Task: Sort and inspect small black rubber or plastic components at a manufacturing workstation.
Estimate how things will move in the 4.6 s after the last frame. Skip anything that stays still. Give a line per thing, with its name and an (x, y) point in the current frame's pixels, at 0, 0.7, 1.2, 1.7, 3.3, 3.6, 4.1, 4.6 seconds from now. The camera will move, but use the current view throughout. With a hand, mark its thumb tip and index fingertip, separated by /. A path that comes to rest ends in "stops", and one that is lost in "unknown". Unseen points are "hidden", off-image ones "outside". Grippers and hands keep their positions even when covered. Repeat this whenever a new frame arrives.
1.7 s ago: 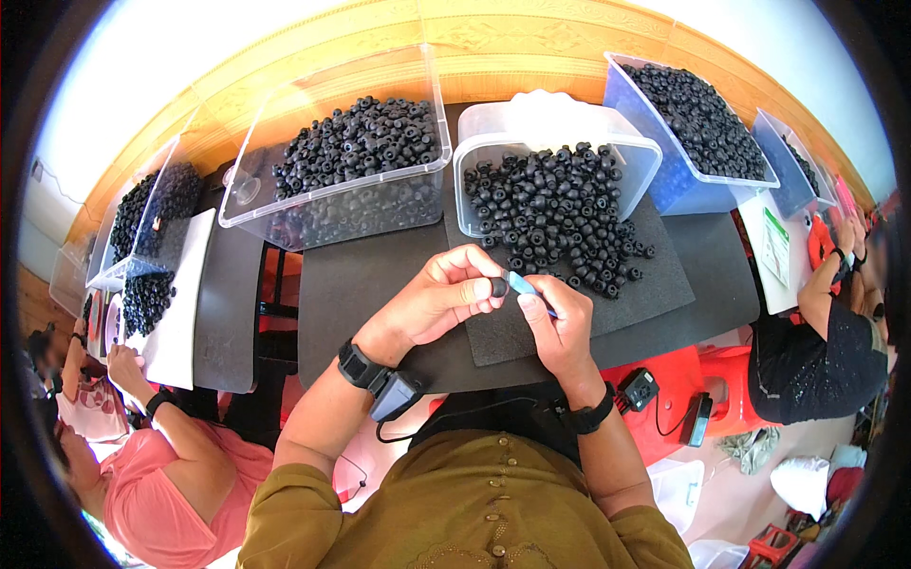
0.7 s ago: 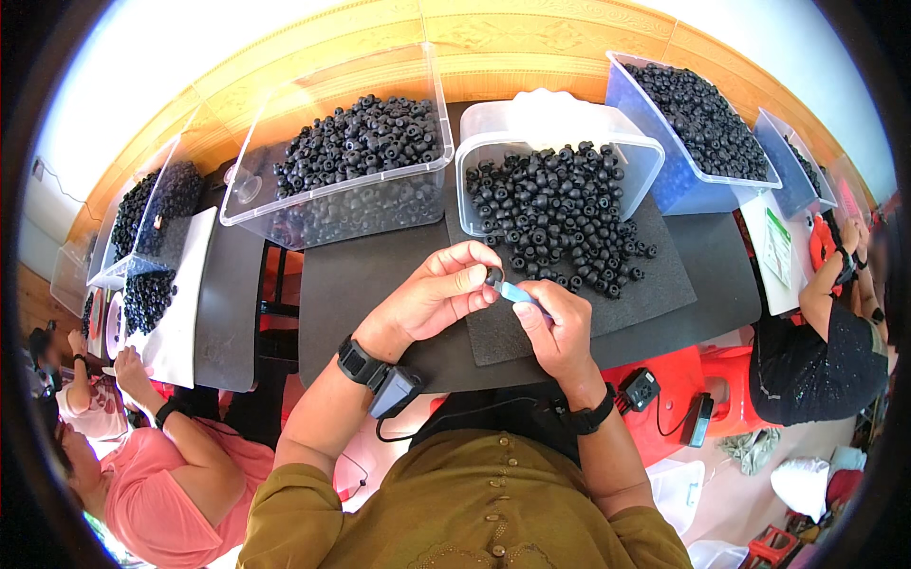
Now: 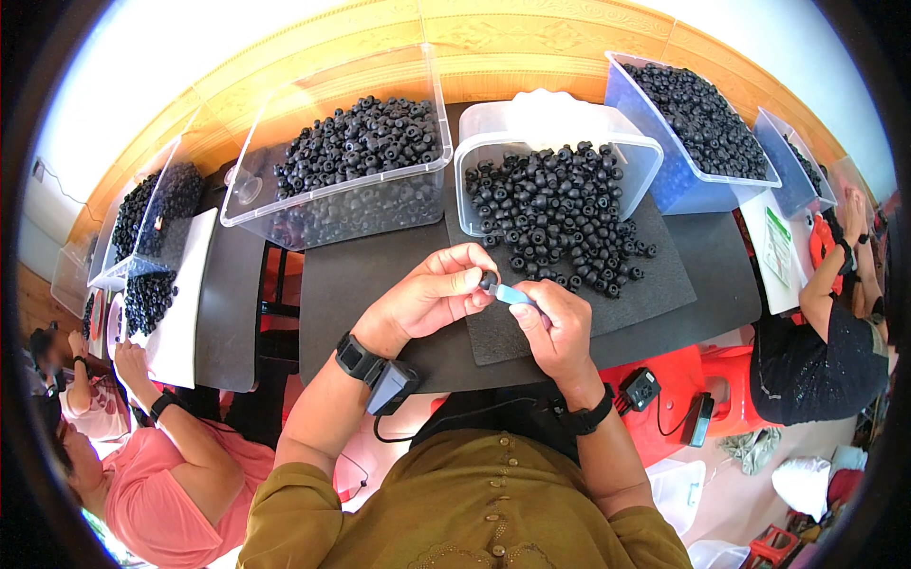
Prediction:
blue trimming knife: (515, 297) (512, 297) (510, 292) (541, 292) (565, 273) (541, 290) (512, 298) (509, 297)
small black rubber cap: (517, 263) (517, 263) (517, 263) (517, 263) (504, 271) (485, 275) stops
left hand: (472, 271)/(486, 265) (472, 273)/(483, 270) (470, 285)/(480, 284) (487, 283)/(496, 280) (499, 264)/(509, 259) (476, 273)/(491, 259) (473, 275)/(486, 261) (468, 274)/(480, 264)
right hand: (513, 305)/(518, 295) (510, 307)/(519, 292) (524, 294)/(529, 286) (515, 307)/(525, 286) (550, 285)/(543, 281) (525, 294)/(530, 287) (508, 306)/(513, 295) (506, 306)/(513, 294)

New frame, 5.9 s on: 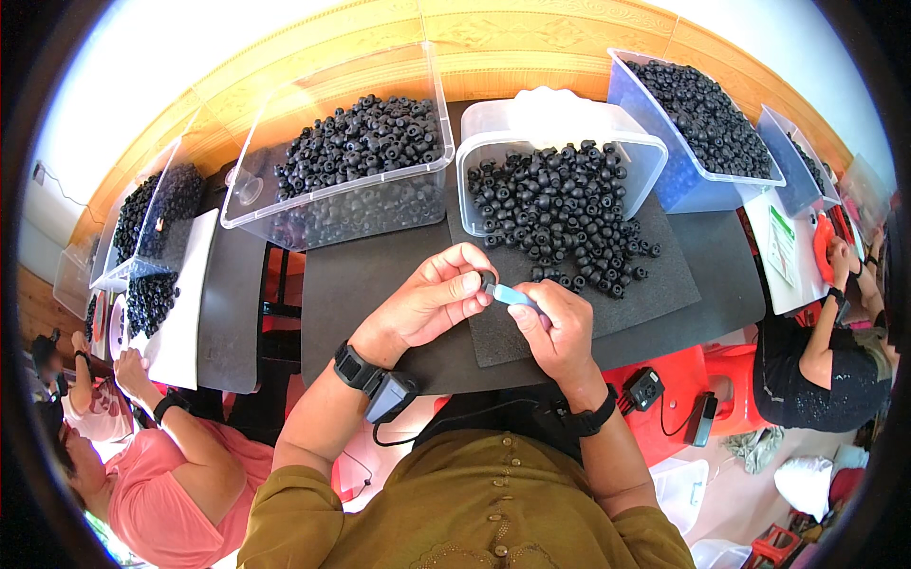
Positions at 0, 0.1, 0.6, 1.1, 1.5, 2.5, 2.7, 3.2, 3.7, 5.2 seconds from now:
blue trimming knife: (514, 297) (514, 297) (556, 269) (537, 297) (584, 265) (574, 274) (550, 280) (523, 299) (516, 302) (549, 292)
small black rubber cap: (487, 282) (487, 282) (490, 288) (515, 305) (452, 236) hidden hidden hidden hidden hidden
small black rubber cap: hidden hidden hidden hidden hidden (512, 272) (487, 270) (489, 280) hidden (498, 282)
left hand: (471, 275)/(481, 269) (473, 275)/(481, 268) (480, 287)/(489, 283) (501, 302)/(509, 295) (437, 237)/(436, 221) (510, 270)/(516, 261) (477, 272)/(488, 260) (474, 279)/(485, 266) unknown
right hand: (510, 306)/(520, 296) (511, 305)/(520, 296) (548, 279)/(547, 277) (512, 313)/(521, 297) (554, 277)/(548, 277) (555, 284)/(550, 277) (542, 294)/(541, 280) (516, 307)/(522, 295) (511, 308)/(518, 298) (536, 289)/(540, 269)

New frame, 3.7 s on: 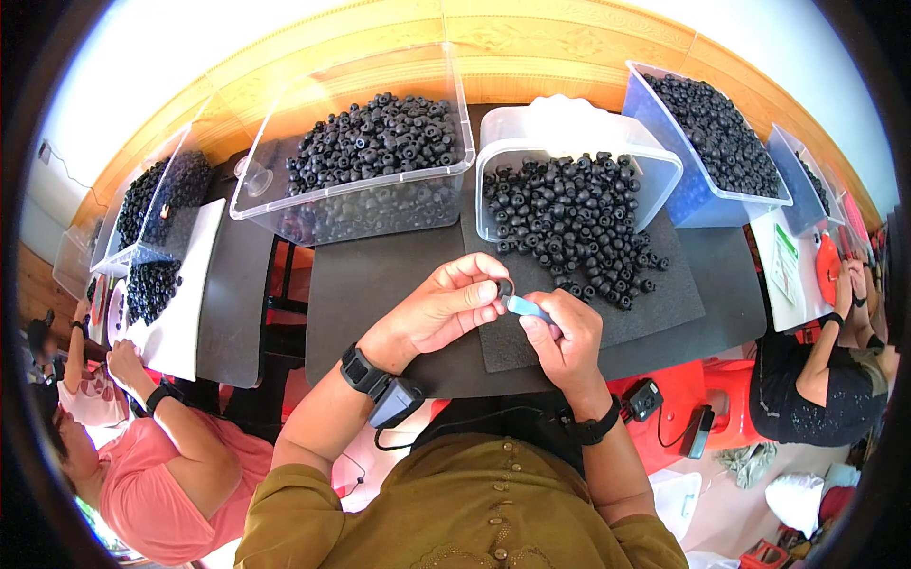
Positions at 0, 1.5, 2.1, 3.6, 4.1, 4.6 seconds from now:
blue trimming knife: (527, 309) (560, 300) (532, 302) (549, 307) (589, 283) (590, 280)
small black rubber cap: hidden (510, 288) (503, 280) (528, 316) hidden hidden
right hand: (522, 315)/(530, 305) (548, 297)/(552, 277) (529, 309)/(534, 301) (528, 318)/(532, 308) (564, 292)/(557, 292) (567, 289)/(560, 285)

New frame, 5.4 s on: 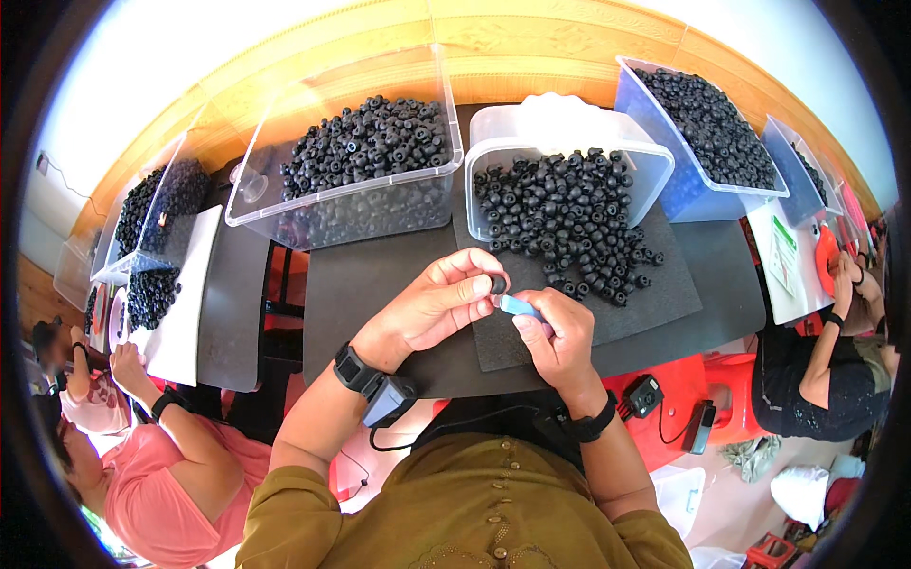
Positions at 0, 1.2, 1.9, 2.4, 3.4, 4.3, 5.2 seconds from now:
blue trimming knife: (520, 307) (520, 301) (552, 293) (549, 294) (602, 282) (598, 270) (550, 307)
small black rubber cap: (497, 284) (496, 283) (505, 298) (522, 319) hidden hidden hidden
heap of black rubber caps: (561, 219) (561, 219) (561, 219) (561, 219) (579, 215) (575, 230) (567, 229)
left hand: (483, 279)/(495, 270) (478, 277)/(490, 272) (492, 295)/(500, 288) (508, 313)/(518, 305) (551, 215)/(551, 171) (517, 252)/(534, 232) (479, 298)/(491, 278)
right hand: (514, 315)/(521, 303) (516, 307)/(525, 301) (537, 298)/(541, 288) (525, 305)/(529, 303) (576, 281)/(568, 278) (574, 274)/(565, 272) (537, 311)/(541, 291)

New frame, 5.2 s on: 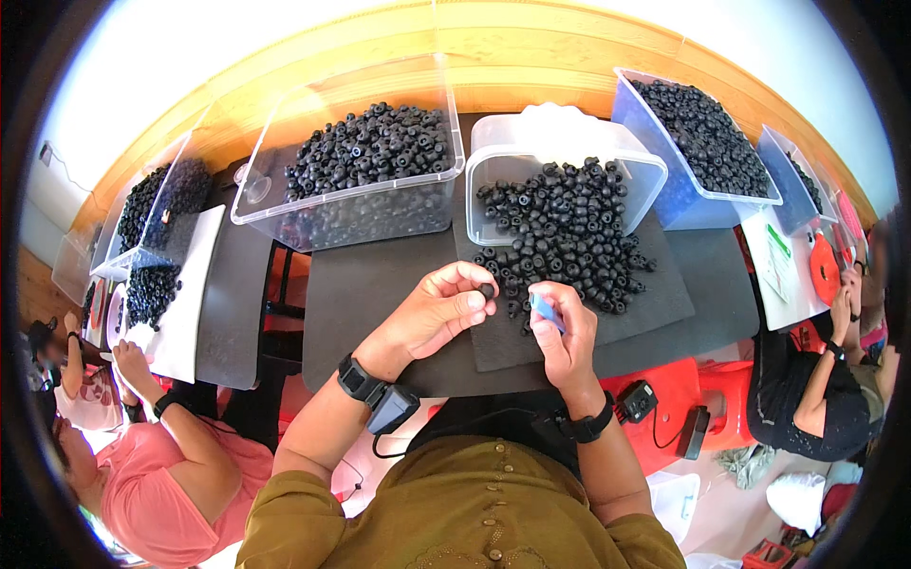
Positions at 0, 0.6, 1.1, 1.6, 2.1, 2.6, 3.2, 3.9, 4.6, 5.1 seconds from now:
blue trimming knife: (545, 310) (511, 313) (511, 311) (538, 296) (541, 319) (590, 295) (576, 294) (510, 312) (507, 310) (552, 285)
small black rubber cap: (485, 292) (484, 291) (484, 295) (487, 310) (516, 327) hidden hidden hidden hidden hidden
small black rubber cap: hidden hidden hidden hidden hidden hidden (506, 294) (480, 288) (481, 294) (502, 337)
left hand: (477, 300)/(488, 281) (468, 293)/(481, 277) (470, 293)/(481, 280) (474, 309)/(485, 299) (506, 326)/(515, 318) (369, 131)/(364, 111) (501, 310)/(506, 288) (466, 289)/(477, 274) (465, 288)/(476, 280) (488, 328)/(499, 325)
right hand: (533, 313)/(537, 295) (507, 321)/(517, 308) (508, 319)/(517, 306) (534, 303)/(535, 293) (513, 327)/(524, 318) (563, 294)/(556, 290) (553, 294)/(551, 288) (509, 322)/(516, 307) (508, 320)/(516, 305) (551, 292)/(551, 283)

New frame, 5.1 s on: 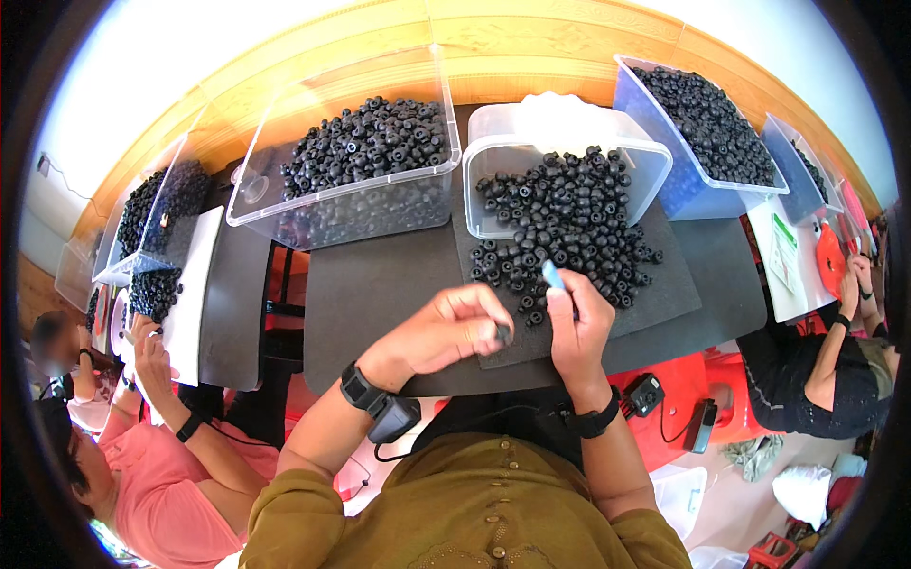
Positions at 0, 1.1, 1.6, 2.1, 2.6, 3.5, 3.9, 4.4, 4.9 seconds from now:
blue trimming knife: (554, 279) (552, 310) (576, 305) (548, 329) (542, 350) (560, 316) (538, 305) (506, 313) (506, 309)
small black rubber cap: (503, 334) (502, 299) (420, 204) (524, 303) (530, 299) (525, 304) (502, 293) (484, 294) (480, 293)
left hand: (488, 325)/(499, 321) (490, 296)/(497, 290) (395, 204)/(402, 190) (504, 298)/(518, 289) (512, 297)/(524, 289) (503, 293)/(518, 293) (485, 286)/(501, 277) (466, 284)/(482, 280) (459, 281)/(475, 281)
right hand: (553, 286)/(553, 277) (531, 308)/(535, 296) (547, 295)/(553, 287) (521, 315)/(531, 280) (526, 313)/(533, 307) (522, 314)/(533, 303) (530, 313)/(531, 302) (504, 319)/(514, 306) (504, 316)/(513, 306)

